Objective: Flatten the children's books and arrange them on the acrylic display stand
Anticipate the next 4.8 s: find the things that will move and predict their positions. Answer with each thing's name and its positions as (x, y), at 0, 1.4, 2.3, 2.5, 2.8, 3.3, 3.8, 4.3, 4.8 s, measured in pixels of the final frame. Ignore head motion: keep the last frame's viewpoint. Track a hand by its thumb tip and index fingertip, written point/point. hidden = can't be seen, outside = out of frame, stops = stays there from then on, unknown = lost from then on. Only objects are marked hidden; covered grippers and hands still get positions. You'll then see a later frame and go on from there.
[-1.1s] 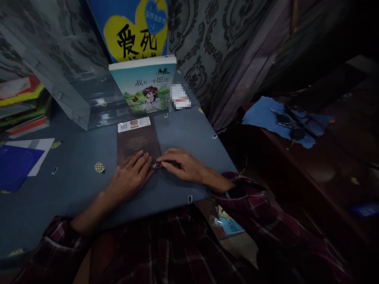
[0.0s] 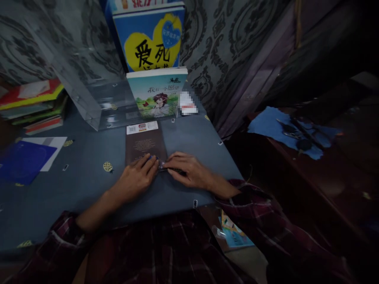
dark blue children's book with gold title and brown back cover: (145, 146) (143, 148) (149, 143) (143, 127) (133, 156) (137, 160) stops
left hand: (152, 170)/(159, 163) (128, 156)/(147, 157) (130, 146)/(137, 141) (114, 112)/(118, 116) (133, 119)/(130, 131) (136, 135)/(143, 131) (141, 140)/(151, 133) (147, 141)/(154, 135) (154, 147)/(158, 139)
right hand: (168, 170)/(160, 169) (158, 175)/(150, 161) (167, 151)/(160, 141) (156, 138)/(158, 135) (152, 142)/(155, 145) (161, 148)/(159, 143) (158, 141)/(152, 138) (158, 141)/(149, 139) (160, 145)/(154, 140)

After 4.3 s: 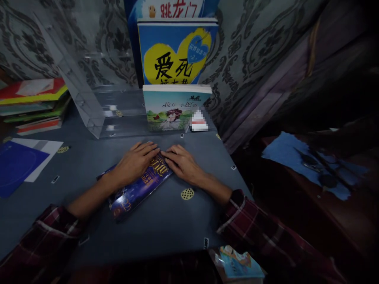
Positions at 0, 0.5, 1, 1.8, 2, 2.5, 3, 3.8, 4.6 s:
dark blue children's book with gold title and brown back cover: (136, 179) (137, 178) (135, 177) (136, 173) (135, 172) (138, 172) (136, 174) (138, 167) (136, 169)
left hand: (152, 157)/(161, 150) (160, 166)/(165, 155) (159, 169)/(167, 158) (154, 159)/(166, 152) (154, 159)/(166, 153) (151, 173)/(163, 166) (129, 216)/(150, 188) (144, 200)/(156, 195) (110, 210)/(121, 193)
right hand: (165, 159)/(155, 155) (167, 163)/(160, 157) (170, 171)/(167, 162) (167, 153)/(169, 155) (168, 154)/(167, 155) (169, 159)/(164, 156) (167, 162)/(160, 159) (161, 181)/(150, 183) (151, 206)/(147, 190)

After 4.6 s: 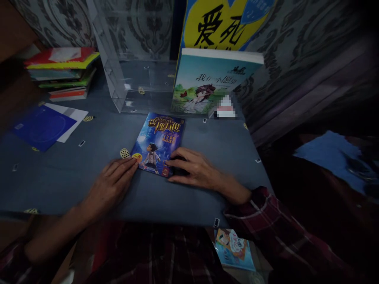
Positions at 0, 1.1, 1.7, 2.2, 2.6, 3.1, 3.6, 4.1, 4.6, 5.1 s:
dark blue children's book with gold title and brown back cover: (158, 144) (150, 146) (152, 147) (158, 147) (157, 146) (151, 149) (148, 150) (147, 151) (147, 150) (148, 147)
left hand: (130, 177)/(144, 161) (154, 168)/(147, 170) (178, 153)/(174, 145) (181, 151)/(177, 144) (181, 151)/(176, 144) (174, 164)/(182, 151) (169, 165)/(180, 153) (163, 170)/(177, 157) (147, 179)/(160, 165) (133, 186)/(135, 167)
right hand: (168, 180)/(165, 166) (184, 136)/(179, 141) (189, 134)/(182, 140) (193, 135)/(185, 142) (193, 136)/(186, 145) (191, 163)/(182, 152) (189, 162)/(179, 152) (185, 163)/(177, 153) (180, 166)/(175, 155) (170, 165)/(165, 150)

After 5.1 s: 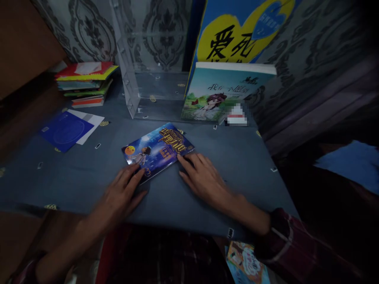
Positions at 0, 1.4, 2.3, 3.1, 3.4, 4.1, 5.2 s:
dark blue children's book with gold title and brown back cover: (159, 151) (156, 149) (157, 146) (159, 157) (167, 155) (208, 129) (229, 74)
left hand: (144, 188)/(146, 170) (148, 182)/(152, 176) (147, 173)/(155, 172) (158, 138)/(157, 136) (157, 136)/(158, 131) (201, 104)/(195, 105) (209, 53)/(211, 53)
right hand: (180, 170)/(175, 155) (157, 184)/(151, 179) (156, 175)/(155, 172) (178, 163)/(174, 152) (183, 154)/(183, 141) (231, 125)/(221, 122) unknown

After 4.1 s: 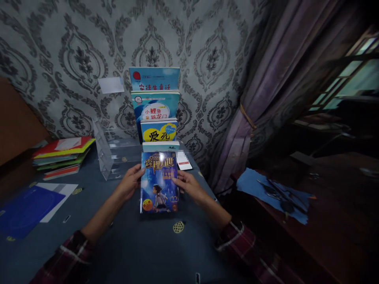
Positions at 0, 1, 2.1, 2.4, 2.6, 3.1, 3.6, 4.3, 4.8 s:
dark blue children's book with gold title and brown back cover: (159, 182) (161, 151) (161, 157) stops
left hand: (149, 169)/(150, 167) (148, 145)/(151, 142) (147, 155)/(146, 150) (148, 156)/(147, 150) stops

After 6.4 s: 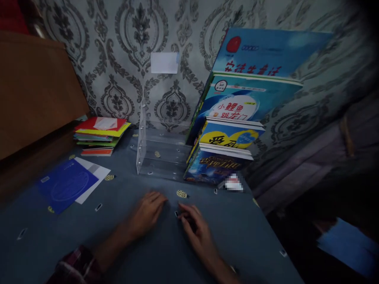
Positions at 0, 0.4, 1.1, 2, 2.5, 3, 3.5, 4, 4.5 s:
left hand: (162, 203)/(169, 204) (161, 204)/(168, 203) (146, 187)/(149, 184) (101, 178)/(93, 172) (100, 179)/(94, 175) (97, 180)/(95, 177) (103, 173)/(101, 170) (119, 140)/(116, 129) (119, 136)/(118, 131)
right hand: (182, 216)/(177, 206) (182, 218)/(175, 207) (178, 219)/(170, 216) (179, 220)/(170, 215) (178, 220)/(172, 217) stops

